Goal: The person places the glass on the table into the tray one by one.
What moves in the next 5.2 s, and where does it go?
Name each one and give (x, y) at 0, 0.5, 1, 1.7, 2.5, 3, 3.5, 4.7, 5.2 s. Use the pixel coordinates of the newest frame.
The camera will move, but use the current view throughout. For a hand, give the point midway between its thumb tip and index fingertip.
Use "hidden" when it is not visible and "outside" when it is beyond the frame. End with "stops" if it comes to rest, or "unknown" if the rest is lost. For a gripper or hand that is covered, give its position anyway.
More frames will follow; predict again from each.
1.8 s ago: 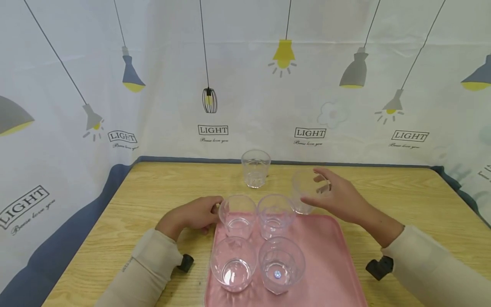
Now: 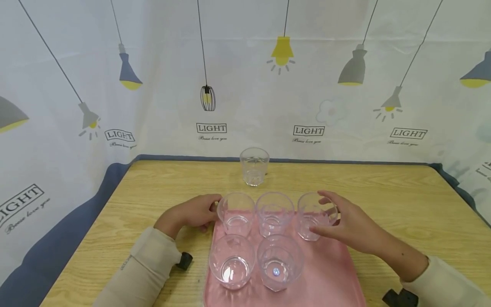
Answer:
right hand: (310, 205) (311, 198) (301, 177) (284, 164) (271, 165) (268, 165) (267, 167) (262, 173) (261, 174)

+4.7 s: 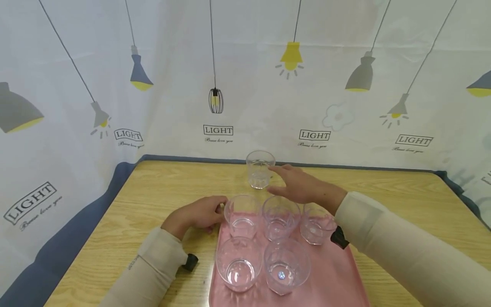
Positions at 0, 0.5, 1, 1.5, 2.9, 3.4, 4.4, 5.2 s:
clear faceted glass: (260, 169) (262, 170) (269, 178) (273, 182) (274, 184) (280, 172) (306, 168) (318, 193)
right hand: (268, 176) (267, 177) (275, 182) (277, 184) (274, 177) (281, 165) (304, 157) (313, 181)

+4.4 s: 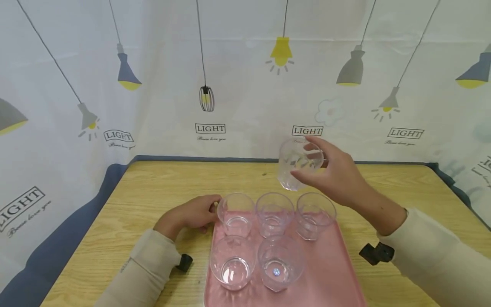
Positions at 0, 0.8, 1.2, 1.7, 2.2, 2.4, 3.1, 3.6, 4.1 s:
clear faceted glass: (298, 165) (309, 190) (312, 200) (321, 212) (329, 219) (330, 222) (329, 234) (326, 244) hidden
right hand: (295, 153) (304, 177) (308, 187) (315, 199) (324, 207) (325, 210) (323, 224) (320, 233) unknown

